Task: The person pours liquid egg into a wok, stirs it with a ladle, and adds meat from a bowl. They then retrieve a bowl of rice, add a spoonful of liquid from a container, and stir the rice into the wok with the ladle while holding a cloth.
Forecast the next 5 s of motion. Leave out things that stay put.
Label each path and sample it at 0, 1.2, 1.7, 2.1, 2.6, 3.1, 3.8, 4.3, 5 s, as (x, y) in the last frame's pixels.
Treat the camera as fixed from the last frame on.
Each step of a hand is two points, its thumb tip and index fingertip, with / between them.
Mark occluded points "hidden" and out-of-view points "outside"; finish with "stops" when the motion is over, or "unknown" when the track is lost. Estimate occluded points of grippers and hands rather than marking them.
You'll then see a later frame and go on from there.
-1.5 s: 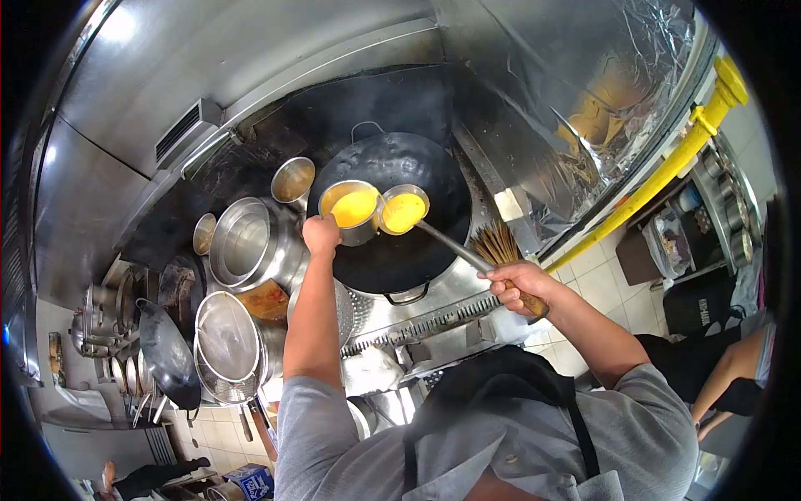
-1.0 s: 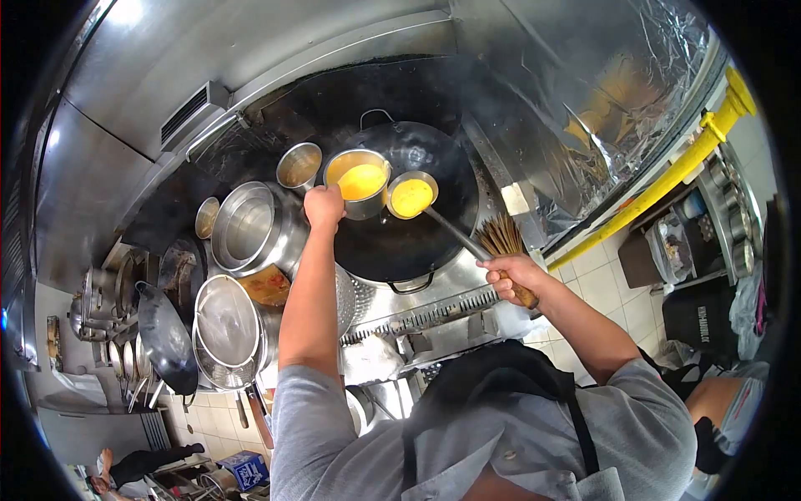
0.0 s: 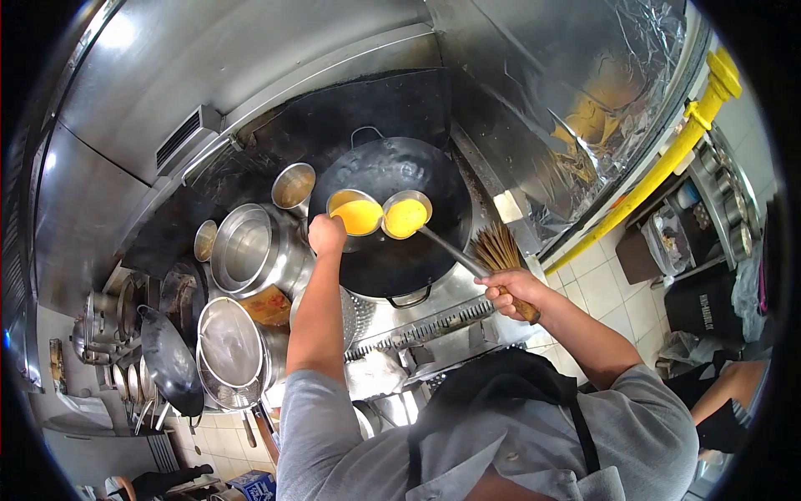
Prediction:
steel pot of beaten egg: (354, 215) (340, 247) (378, 476) outside outside outside stops
long steel ladle with wooden handle: (453, 250) (460, 259) (453, 244) (433, 253) (440, 272) (432, 289) hidden hidden (448, 284)
left hand: (334, 216)/(331, 222) (312, 275)/(323, 275) outside outside outside outside outside outside outside
right hand: (485, 279)/(493, 284) (490, 283)/(488, 271) (477, 271)/(477, 270) (451, 263)/(459, 268) (432, 280)/(443, 289) (437, 302)/(447, 308) (433, 303)/(434, 310) (406, 323)/(404, 322) (491, 384)/(480, 377)

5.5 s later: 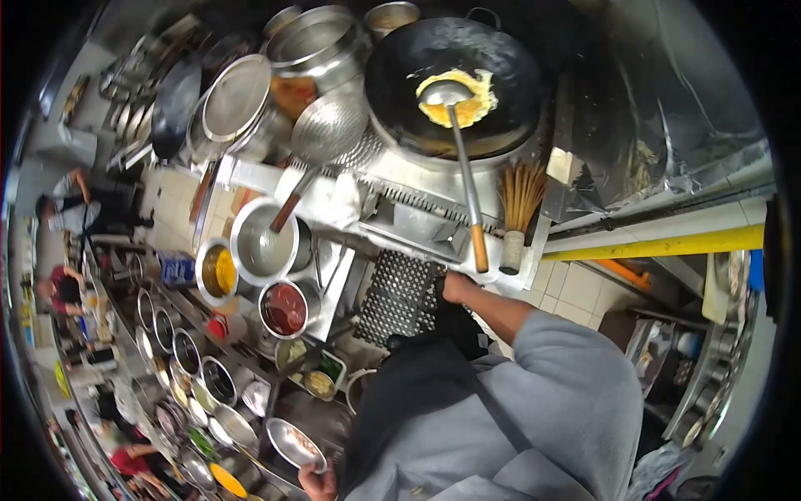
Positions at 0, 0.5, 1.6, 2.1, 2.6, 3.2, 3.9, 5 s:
long steel ladle with wooden handle: (463, 165) (470, 150) (492, 118) (345, 133) (462, 146) (493, 120) (469, 112) (473, 99)
small steel meat bowl: (295, 446) (358, 101) (250, 365) outside hidden hidden hidden hidden
white cloth: (342, 198) (342, 198) (342, 198) (342, 198) (342, 198) (342, 198) (341, 197) (415, 150)
left hand: (312, 464)/(307, 450) (344, 121)/(345, 111) (253, 384)/(250, 368) outside outside/(224, 500) (303, 230)/(287, 211) (345, 199)/(338, 182) (423, 133)/(436, 140)
right hand: (444, 293)/(452, 272) (475, 207)/(479, 203) (495, 175)/(495, 175) (342, 172)/(352, 193) (454, 164)/(449, 179) (490, 165)/(488, 158) (459, 153)/(470, 145) (481, 148)/(497, 126)

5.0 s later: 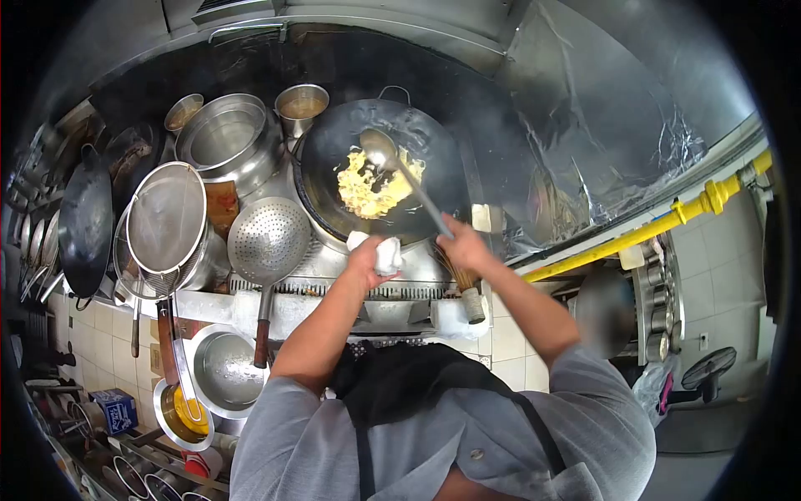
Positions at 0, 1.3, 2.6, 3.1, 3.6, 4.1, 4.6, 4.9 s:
long steel ladle with wooden handle: (417, 190) (477, 205) (421, 204) (430, 216) (422, 204) (426, 191) (475, 250) (471, 212)
black two-handled wok: (382, 172) (393, 221) (386, 178) (386, 178) (386, 178) (386, 178) (400, 195) (404, 216)
white cloth: (379, 252) (409, 331) (391, 296) (385, 335) (380, 366) (378, 293) (425, 279) (431, 327)
left hand: (383, 234)/(393, 237) (405, 312)/(412, 305) (401, 288)/(402, 291) (420, 356)/(425, 350) (392, 370)/(386, 360) (363, 277)/(386, 273) (422, 259)/(435, 260) (424, 295)/(433, 292)
right hand: (442, 237)/(447, 213) (523, 260)/(511, 224) (439, 228)/(435, 219) (457, 253)/(450, 241) (443, 246)/(440, 228) (451, 237)/(451, 210) (538, 294)/(519, 263) (521, 274)/(511, 240)

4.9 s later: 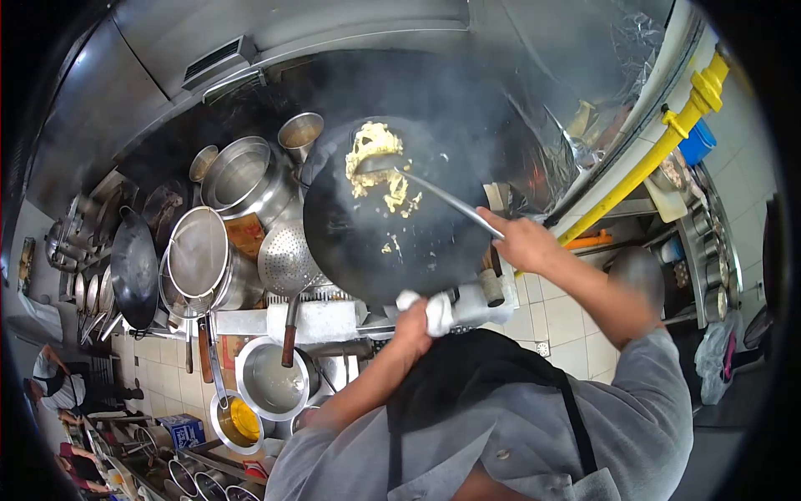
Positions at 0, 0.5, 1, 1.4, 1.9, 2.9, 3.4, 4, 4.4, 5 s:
long steel ladle with wooden handle: (434, 190) (432, 193) (392, 192) (404, 207) (435, 187) (246, 457) (249, 456) (220, 353) (379, 137) (389, 189)
black two-handled wok: (397, 210) (387, 201) (379, 182) stops
white cloth: (432, 312) (415, 298) (397, 249) (392, 274) (400, 381) outside outside (318, 489) (394, 406) (390, 288)
left hand: (420, 282)/(429, 277) (409, 281)/(416, 273) (392, 238)/(400, 235) (384, 253)/(399, 256) (372, 379)/(391, 362) outside outside (321, 499)/(323, 467) (397, 415)/(400, 387) (373, 274)/(393, 268)
right hand: (504, 242)/(486, 209) (491, 241)/(478, 209) (424, 229)/(421, 217) (428, 225)/(422, 220) (468, 223)/(459, 199) (281, 461)/(267, 448) (276, 462)/(271, 452) (334, 372)/(301, 372) (446, 186)/(433, 156) (426, 220)/(418, 194)

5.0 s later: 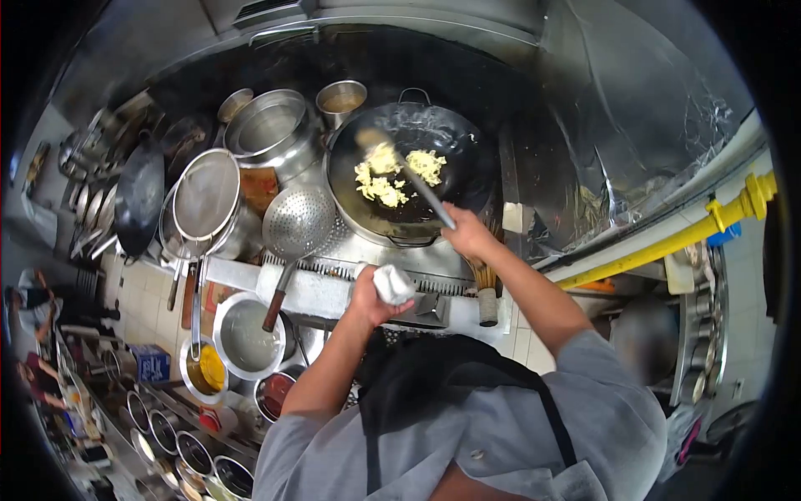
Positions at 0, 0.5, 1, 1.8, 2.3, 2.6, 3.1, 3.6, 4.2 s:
long steel ladle with wooden handle: (417, 183) (460, 230) (469, 237) (452, 179) (432, 227) (441, 189) (434, 185) (427, 203) (448, 195)
black two-handled wok: (412, 170) (413, 188) (410, 189) (404, 169) (403, 174) (407, 185) (403, 169) (398, 166) (419, 167)
white cloth: (390, 283) (421, 257) (414, 262) (409, 247) (407, 250) (406, 283) (401, 243) (400, 243) (336, 274)
left hand: (377, 265)/(399, 264) (419, 241)/(432, 241) (416, 247)/(426, 248) (407, 234)/(414, 234) (404, 235)/(415, 235) (401, 267)/(412, 265) (401, 229)/(411, 231) (401, 229)/(411, 230) (344, 257)/(347, 260)
right hand: (445, 225)/(444, 196) (522, 284)/(506, 245) (537, 296)/(522, 258) (482, 242)/(485, 210) (497, 293)/(483, 254) (485, 249)/(481, 215) (453, 227)/(453, 211) (448, 239)/(448, 236) (484, 245)/(480, 214)

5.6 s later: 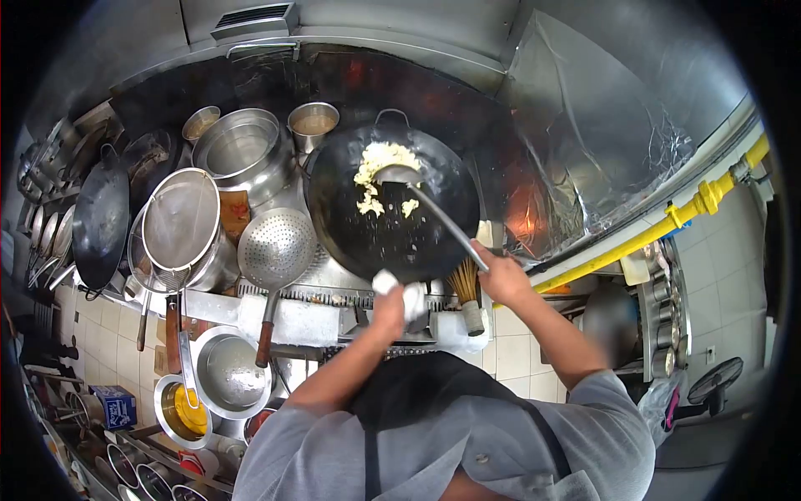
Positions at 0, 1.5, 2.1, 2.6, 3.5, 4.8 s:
long steel ladle with wooden handle: (441, 215) (458, 212) (411, 213) (423, 217) (446, 209) (407, 218)
black two-handled wok: (392, 204) (382, 198) (382, 194) (382, 192) (399, 227) (382, 193)
white cloth: (404, 298) (387, 266) (388, 262) (386, 263) (410, 327) (320, 310)
left hand: (400, 285)/(407, 285) (386, 253)/(395, 255) (384, 250)/(395, 250) (385, 250)/(397, 251) (403, 302)/(413, 297) (331, 306)/(306, 300)
right hand: (492, 274)/(479, 242) (463, 251)/(468, 234) (423, 246)/(422, 236) (434, 250)/(436, 243) (491, 269)/(484, 235) (420, 247)/(419, 239)

